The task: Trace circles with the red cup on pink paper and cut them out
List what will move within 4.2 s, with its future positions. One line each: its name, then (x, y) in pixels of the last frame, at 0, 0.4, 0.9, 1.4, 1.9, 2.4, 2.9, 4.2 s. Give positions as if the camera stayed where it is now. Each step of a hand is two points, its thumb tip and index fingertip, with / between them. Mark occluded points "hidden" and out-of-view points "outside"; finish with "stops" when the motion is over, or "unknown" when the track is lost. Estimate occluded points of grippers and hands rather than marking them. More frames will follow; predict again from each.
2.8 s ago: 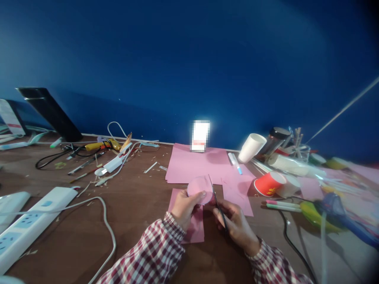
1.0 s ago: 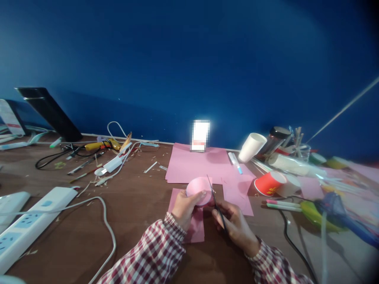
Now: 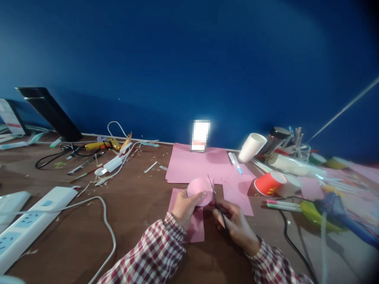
black-handled scissors: (217, 204) (217, 204) (217, 203) (217, 204) (217, 203) (218, 204) (218, 204) (228, 195)
pink paper circle: (200, 192) (199, 192) (199, 191) (199, 191) (200, 191) (200, 192) (200, 192) (189, 188)
left hand: (210, 191)/(207, 191) (208, 191)/(206, 190) (207, 191)/(205, 190) (208, 190)/(205, 190) (208, 192)/(206, 190) (208, 193)/(207, 191) (208, 192)/(206, 190) (198, 183)/(192, 182)
right hand: (212, 209)/(208, 207) (213, 209)/(208, 207) (213, 209)/(209, 209) (213, 210)/(209, 209) (213, 210)/(209, 208) (213, 210)/(210, 208) (214, 210)/(210, 208) (222, 198)/(223, 189)

